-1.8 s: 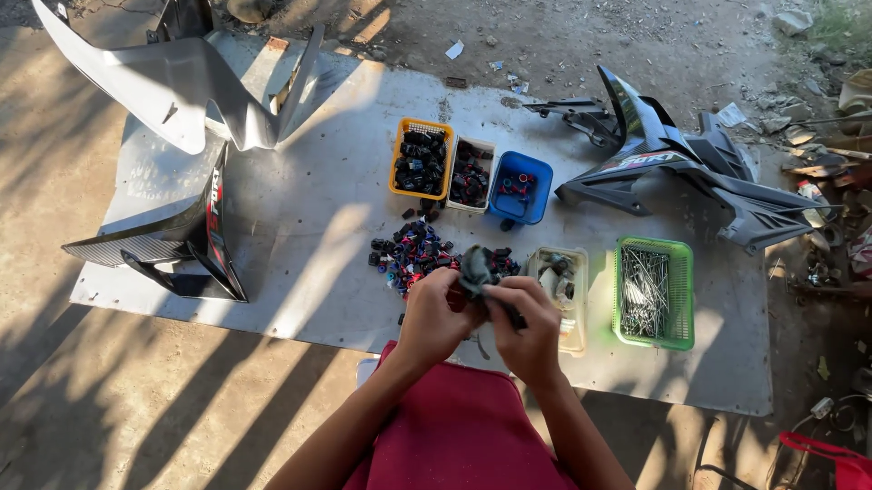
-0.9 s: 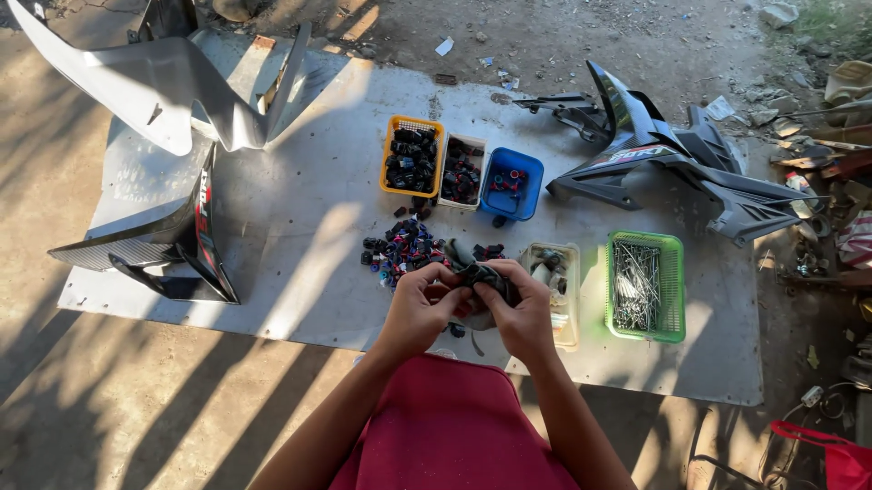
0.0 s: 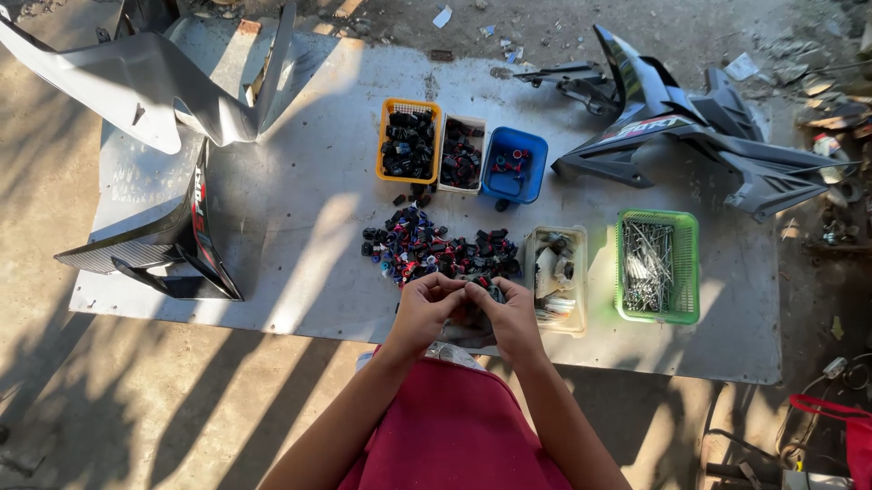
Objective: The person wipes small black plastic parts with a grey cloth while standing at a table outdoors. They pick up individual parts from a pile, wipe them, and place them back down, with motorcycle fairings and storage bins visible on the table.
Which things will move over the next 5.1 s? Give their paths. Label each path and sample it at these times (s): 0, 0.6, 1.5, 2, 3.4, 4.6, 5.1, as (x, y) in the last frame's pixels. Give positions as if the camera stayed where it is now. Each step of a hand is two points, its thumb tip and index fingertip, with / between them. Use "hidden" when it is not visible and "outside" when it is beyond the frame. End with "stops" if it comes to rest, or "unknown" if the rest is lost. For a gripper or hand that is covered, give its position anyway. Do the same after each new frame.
grey cloth: (471, 324) (455, 308) (463, 286) (463, 264) (470, 273) (463, 281) (456, 285)
small black plastic part: (442, 222) (441, 201) hidden hidden hidden hidden hidden
left hand: (468, 293)/(467, 288) (440, 202)/(439, 201) (463, 254)/(466, 249) (458, 255)/(453, 255) (468, 242)/(474, 239) (458, 254)/(469, 241) (457, 262)/(461, 240)
right hand: (468, 282)/(472, 294) (484, 277)/(477, 272) (476, 263)/(481, 256) (468, 261)/(474, 250) (475, 253)/(477, 246) (471, 260)/(469, 247) (464, 266)/(461, 256)

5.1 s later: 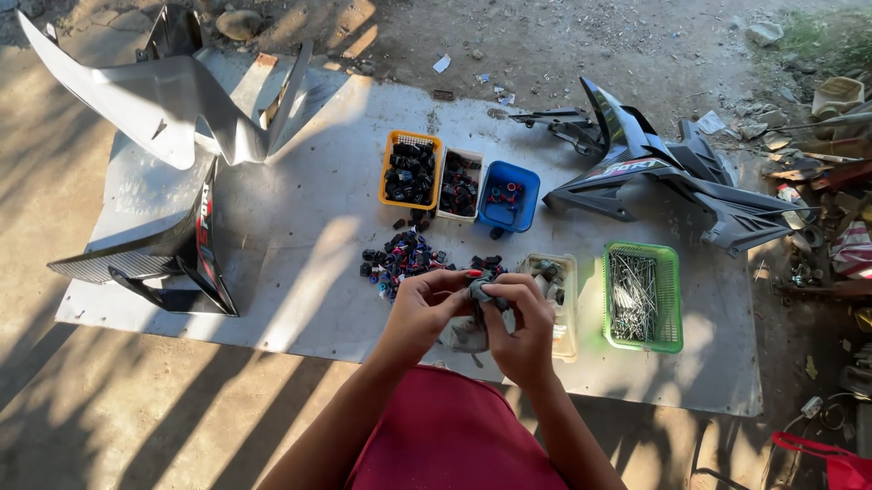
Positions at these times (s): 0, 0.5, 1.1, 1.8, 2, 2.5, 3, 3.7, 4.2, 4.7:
grey cloth: (476, 316) (473, 313) (484, 311) (491, 305) (519, 309) (490, 306) (496, 277) (471, 282) (459, 301) (468, 287)
small black switch with red button: (471, 275) (465, 279) (483, 273) (475, 290) (483, 294) (485, 271) (484, 249) (447, 230) hidden hidden
left hand: (475, 294)/(478, 274) (462, 287)/(469, 272) (475, 288)/(485, 272) (482, 300)/(494, 272) (484, 306)/(496, 280) (479, 282)/(490, 270) (482, 253)/(488, 249) (458, 231)/(453, 228) (453, 256)/(449, 253) (459, 268)/(457, 264)
right hand: (483, 298)/(482, 289) (476, 300)/(475, 289) (489, 297)/(489, 286) (500, 291)/(491, 280) (527, 280)/(520, 274) (499, 293)/(497, 281) (497, 267)/(501, 255) (502, 280)/(495, 272) (489, 302)/(479, 291) (477, 290)/(479, 278)

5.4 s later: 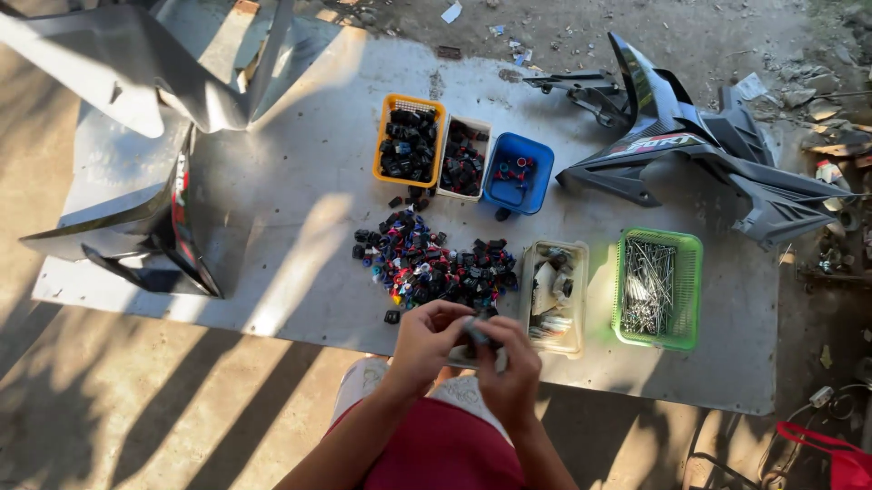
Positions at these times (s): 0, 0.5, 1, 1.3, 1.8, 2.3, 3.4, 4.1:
grey cloth: (476, 340) (511, 354) (479, 344) (499, 330) (488, 353) (493, 331) (492, 347) (478, 343)
small black switch with red button: (460, 281) (483, 329) (479, 319) (476, 312) (477, 322) (478, 331) (477, 315) (462, 312)
left hand: (466, 324)/(473, 315) (483, 328)/(481, 313) (465, 300)/(468, 285) (476, 297)/(476, 286) (493, 327)/(491, 294) (474, 335)/(479, 309) (476, 329)/(476, 295) (463, 325)/(460, 282)
right hand: (474, 342)/(475, 326) (542, 299)/(548, 290) (481, 334)/(486, 321) (522, 298)/(529, 284) (507, 315)/(507, 305) (506, 303)/(504, 289) (510, 326)/(512, 315) (486, 327)/(486, 320)

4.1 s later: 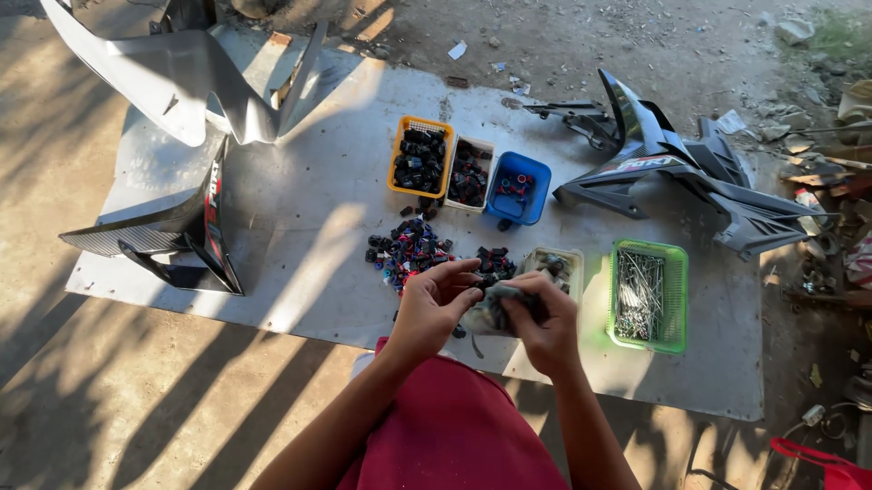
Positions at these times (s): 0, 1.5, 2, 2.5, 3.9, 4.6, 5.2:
grey cloth: (493, 310) (507, 307) (474, 287) (472, 288) (504, 264) (494, 299) (497, 287)
small black switch with red button: (480, 284) (481, 293) (443, 247) (449, 215) hidden hidden hidden
left hand: (481, 295)/(478, 260) (486, 294)/(494, 283) (458, 252)/(452, 248) (458, 215)/(458, 211) (474, 264)/(487, 257) (485, 257)/(477, 256) (491, 246)/(477, 249)
right hand: (500, 297)/(501, 290) (514, 275)/(512, 271) (502, 274)/(496, 275) (502, 258)/(498, 250) (512, 254)/(511, 238) (503, 286)/(504, 274) (507, 263)/(505, 251)

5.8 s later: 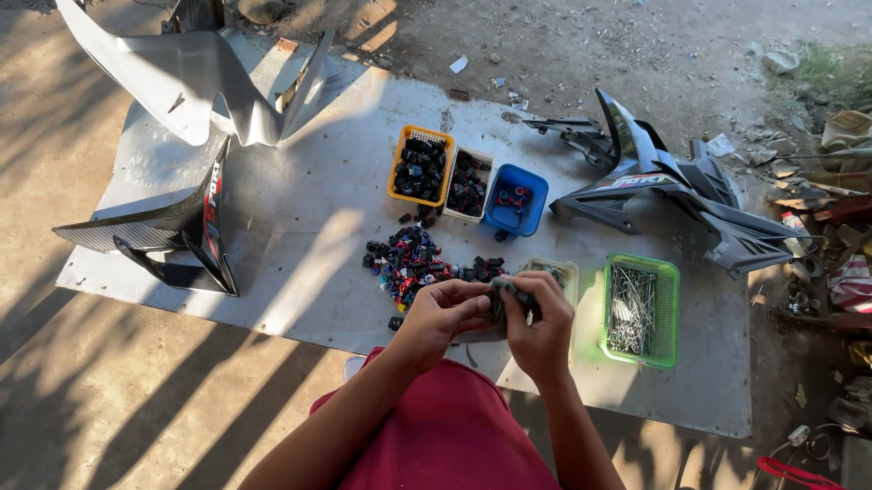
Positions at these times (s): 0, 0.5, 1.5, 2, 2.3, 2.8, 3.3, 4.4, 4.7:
grey cloth: (495, 313) (478, 329) (477, 332) (475, 336) (473, 309) (457, 303) (459, 310) (486, 291) (490, 329)
small black plastic part: (490, 295) hidden hidden hidden (480, 275) (443, 233) hidden hidden hidden
left hand: (486, 302)/(487, 289) (476, 292)/(475, 279) (483, 311)/(485, 291) (474, 316)/(475, 304) (480, 282)/(478, 268) (447, 238)/(441, 233) (452, 236)/(453, 239) (475, 300)/(481, 302) (484, 303)/(485, 306)
right hand: (504, 286)/(502, 278) (495, 292)/(494, 282) (489, 297)/(485, 295) (484, 306)/(480, 312) (484, 284)/(479, 289) (493, 278)/(486, 272) (493, 280)/(484, 279) (491, 321)/(488, 310) (508, 315)/(505, 304)

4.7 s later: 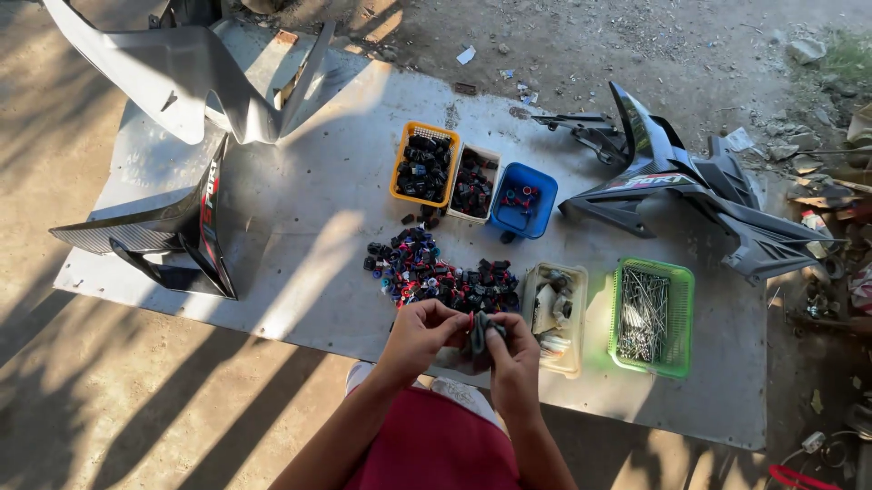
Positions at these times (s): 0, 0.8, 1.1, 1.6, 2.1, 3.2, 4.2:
grey cloth: (470, 348) (484, 369) (485, 354) (469, 342) (490, 345) (472, 342) (487, 332)
small red plastic button: (471, 321) (484, 334) (488, 325) (471, 297) (496, 317) (509, 330) hidden
left hand: (463, 321)/(465, 324) (480, 331)/(485, 325) (483, 325)/(492, 316) (472, 299)/(484, 274) (499, 331)/(496, 320) (510, 337)/(508, 339) (494, 318)/(484, 323)
right hand: (489, 333)/(486, 321) (492, 348)/(485, 341) (497, 326)/(487, 317) (511, 324)/(521, 291) (505, 323)/(499, 312) (506, 324)/(489, 312) (493, 306)/(487, 302)

